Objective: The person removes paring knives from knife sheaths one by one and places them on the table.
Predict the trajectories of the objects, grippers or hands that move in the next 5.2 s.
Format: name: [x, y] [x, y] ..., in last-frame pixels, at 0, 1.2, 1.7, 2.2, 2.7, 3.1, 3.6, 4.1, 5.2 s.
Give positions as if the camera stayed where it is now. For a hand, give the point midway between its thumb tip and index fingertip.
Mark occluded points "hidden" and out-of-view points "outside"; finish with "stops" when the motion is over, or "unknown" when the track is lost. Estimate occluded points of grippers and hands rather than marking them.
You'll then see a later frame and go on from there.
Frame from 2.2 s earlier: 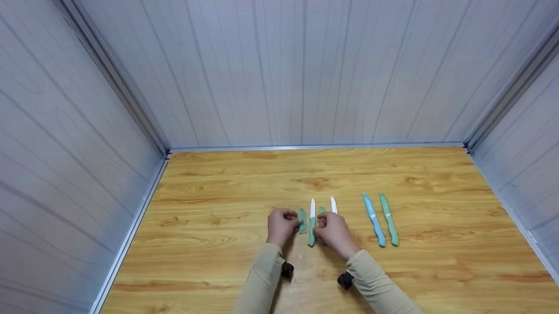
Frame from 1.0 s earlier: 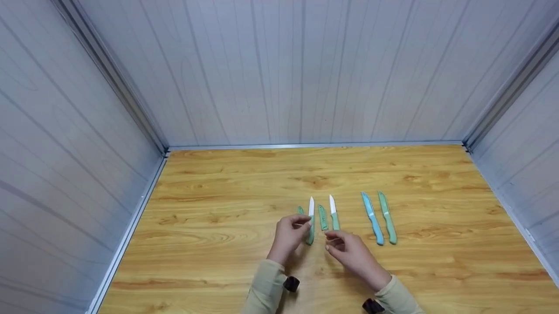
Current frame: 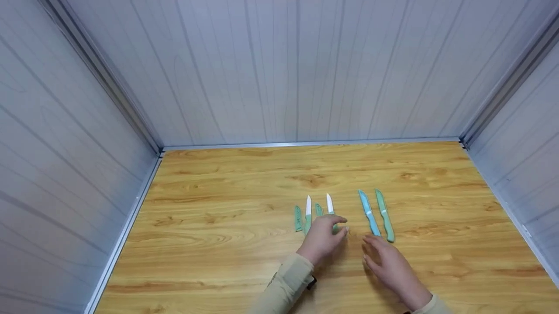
left hand: [345, 223] [364, 209] [365, 207] unknown
right hand: [360, 245] [372, 242] [371, 241] [371, 239] [369, 237] [366, 232] [365, 228] stops

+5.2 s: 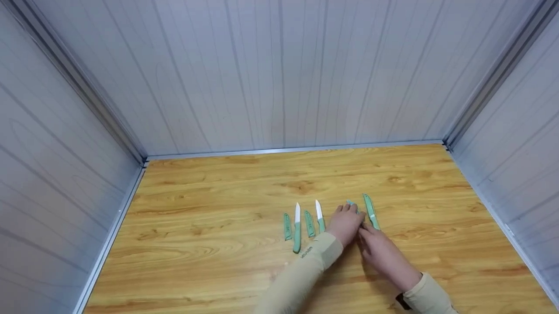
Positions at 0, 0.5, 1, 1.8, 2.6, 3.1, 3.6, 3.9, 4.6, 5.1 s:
blue-handled paring knife: [362, 225] [363, 225] [361, 225] [350, 227] [346, 229] [343, 229] [341, 233] [339, 236] [334, 241] [330, 243]
blue knife sheath: [352, 207] hidden hidden hidden [338, 229] [335, 230] [332, 233] [330, 235] [325, 241] [321, 244]
left hand: [359, 216] [357, 217] [351, 216] [339, 222] [338, 227] [336, 228] [335, 233] [333, 235] [328, 241] [325, 243]
right hand: [355, 233] [362, 235] [362, 237] [357, 237] [355, 236] [352, 236] [348, 237] [345, 239] [338, 243] [333, 245]

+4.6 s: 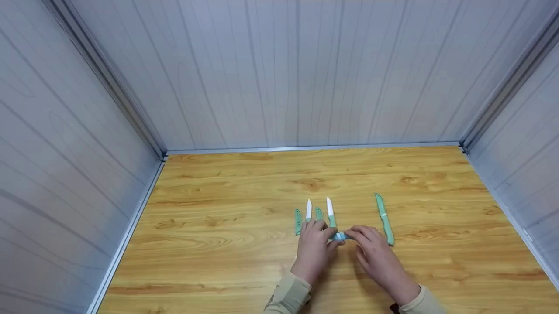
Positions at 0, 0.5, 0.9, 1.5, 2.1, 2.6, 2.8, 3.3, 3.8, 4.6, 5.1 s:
blue-handled paring knife: [344, 236] [340, 239] [338, 241] [339, 247] stops
blue knife sheath: [335, 236] [331, 239] [327, 241] [327, 246] stops
left hand: [338, 236] [335, 238] [333, 239] [333, 245] [331, 246] stops

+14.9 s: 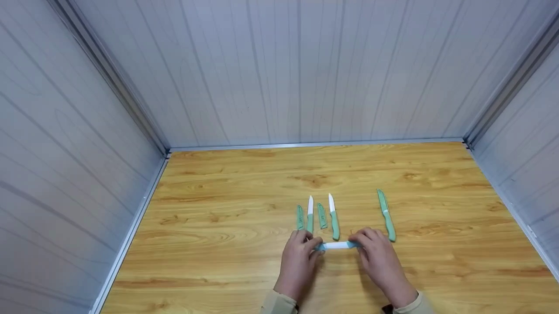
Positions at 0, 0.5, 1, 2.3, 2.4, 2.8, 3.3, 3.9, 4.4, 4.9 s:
right hand: [349, 244] [352, 243] [354, 244] [350, 247] [349, 247] [348, 246] [345, 245] [339, 248] stops

